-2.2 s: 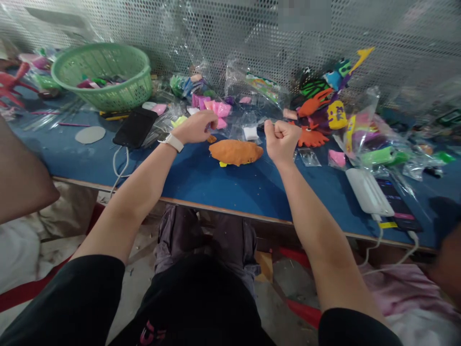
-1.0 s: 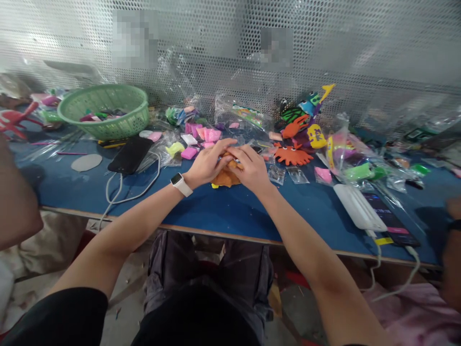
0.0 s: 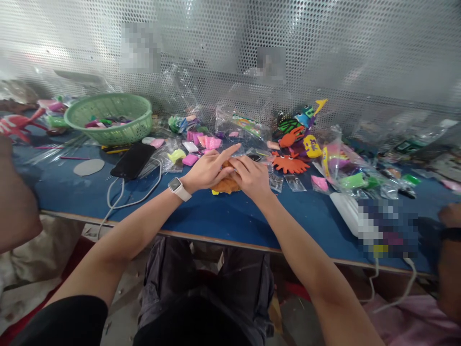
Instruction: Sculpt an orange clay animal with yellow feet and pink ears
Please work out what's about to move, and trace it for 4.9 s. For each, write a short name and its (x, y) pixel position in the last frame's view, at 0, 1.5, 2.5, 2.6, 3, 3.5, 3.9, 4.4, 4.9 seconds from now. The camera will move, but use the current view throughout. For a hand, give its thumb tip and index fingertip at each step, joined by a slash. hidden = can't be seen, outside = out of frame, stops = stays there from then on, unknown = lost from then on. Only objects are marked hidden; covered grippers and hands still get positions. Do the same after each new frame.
large orange clay animal body: (228, 184) (228, 184) (228, 184) (228, 184) (228, 184) (228, 184) (228, 184) (228, 184) (217, 174)
small orange clay piece: (227, 165) (209, 194) (200, 188) (199, 186) (199, 183) (201, 180) (201, 178) stops
left hand: (232, 170)/(241, 147) (202, 186)/(208, 172) (200, 181)/(199, 176) (201, 181)/(199, 177) (200, 180)/(199, 179) (200, 179)/(199, 178) (193, 186)/(199, 178) (195, 180)/(199, 178) (199, 179)/(198, 177)
right hand: (227, 167)/(223, 159) (198, 195)/(208, 198) (194, 194)/(190, 190) (193, 191)/(190, 189) (188, 192)/(191, 183) (189, 193)/(195, 179) (187, 196)/(195, 180) (193, 199)/(194, 194) (202, 183)/(202, 170)

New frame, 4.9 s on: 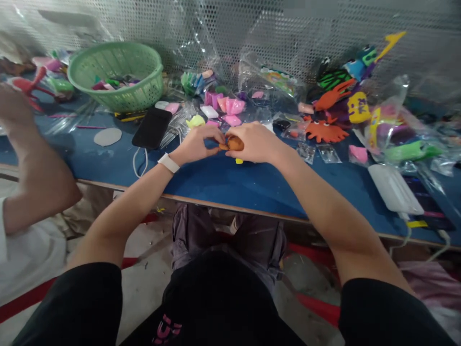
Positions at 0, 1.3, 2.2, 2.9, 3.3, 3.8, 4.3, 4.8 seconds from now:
large orange clay animal body: (241, 144) (245, 148) (246, 150) (246, 149) (246, 149) (247, 148) stops
left hand: (224, 149)/(222, 147) (218, 142)/(216, 137) (225, 142)/(221, 142) (223, 144)/(220, 141) (223, 145)/(218, 139) (230, 151)/(221, 140) (231, 148)/(220, 142) (234, 145)/(221, 148)

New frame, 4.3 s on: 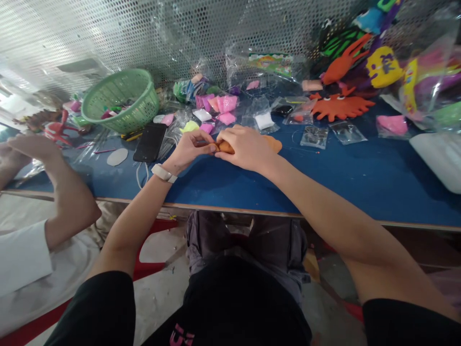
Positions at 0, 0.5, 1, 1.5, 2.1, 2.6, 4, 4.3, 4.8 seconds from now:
left hand: (221, 149)/(212, 144) (222, 145)/(214, 150) (219, 155)/(216, 149) (217, 150)/(215, 146) (216, 143)/(213, 148) (223, 155)/(219, 145) (224, 147)/(218, 142) (225, 145)/(220, 144) (226, 146)/(222, 142)
right hand: (217, 154)/(217, 147) (216, 150)/(218, 148) (218, 147)/(218, 153) (219, 145)/(218, 149) (219, 145)/(219, 151) (220, 144)/(216, 144) (222, 154)/(220, 145) stops

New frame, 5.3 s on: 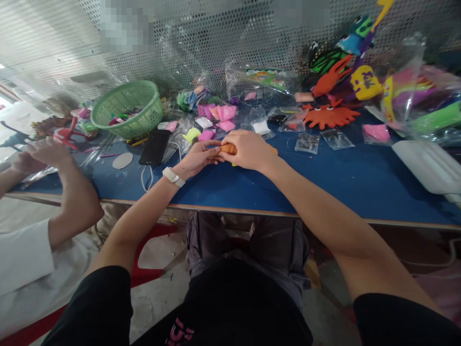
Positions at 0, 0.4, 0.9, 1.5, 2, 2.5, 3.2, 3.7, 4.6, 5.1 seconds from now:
left hand: (224, 148)/(222, 145) (223, 154)/(222, 145) (226, 152)/(222, 145) (225, 146)/(223, 147) (225, 147)/(223, 148) (225, 149)/(222, 147) (221, 145)/(222, 148) (224, 145)/(219, 157) (222, 156)/(219, 155) (216, 156)/(217, 152)

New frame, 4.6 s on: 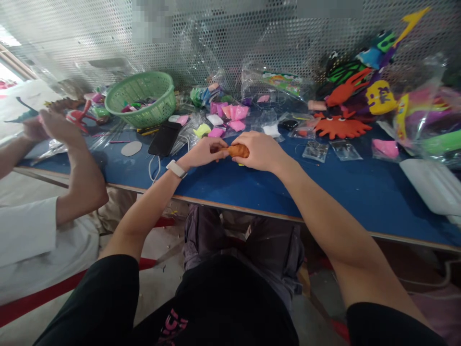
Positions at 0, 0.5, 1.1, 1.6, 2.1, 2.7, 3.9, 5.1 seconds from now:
large orange clay animal body: (245, 151) (242, 153) (237, 158) (235, 158) (237, 158) (242, 155) (248, 165) (248, 165)
bright pink clay packet: (217, 133) (217, 133) (217, 133) (217, 133) (217, 133) (217, 133) (218, 123) (234, 128)
left hand: (231, 154)/(227, 152) (224, 154)/(225, 149) (223, 151)/(224, 151) (221, 151)/(221, 153) (206, 141)/(207, 135) (203, 134)/(208, 128) (217, 128)/(219, 122) (227, 132)/(224, 138)
right hand: (234, 158)/(232, 148) (234, 159)/(232, 150) (233, 158)/(232, 147) (233, 158)/(232, 149) (231, 159)/(230, 146) (229, 155)/(230, 142) (262, 119)/(264, 119) (239, 129)/(236, 131)

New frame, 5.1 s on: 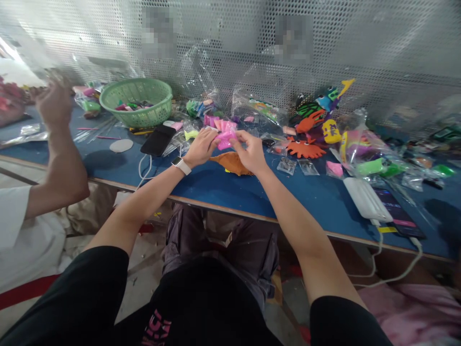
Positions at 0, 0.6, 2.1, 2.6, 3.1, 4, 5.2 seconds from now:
left hand: (219, 140)/(215, 145) (222, 142)/(218, 145) (226, 149)/(222, 144) (221, 144)/(215, 150) (217, 141)/(216, 152) (220, 141)/(214, 147) (225, 143)/(217, 146)
right hand: (230, 138)/(226, 140) (226, 141)/(221, 140) (229, 138)/(234, 148) (227, 141)/(231, 151) (223, 144)/(226, 151) (225, 145)/(225, 145) (227, 140)/(223, 140)

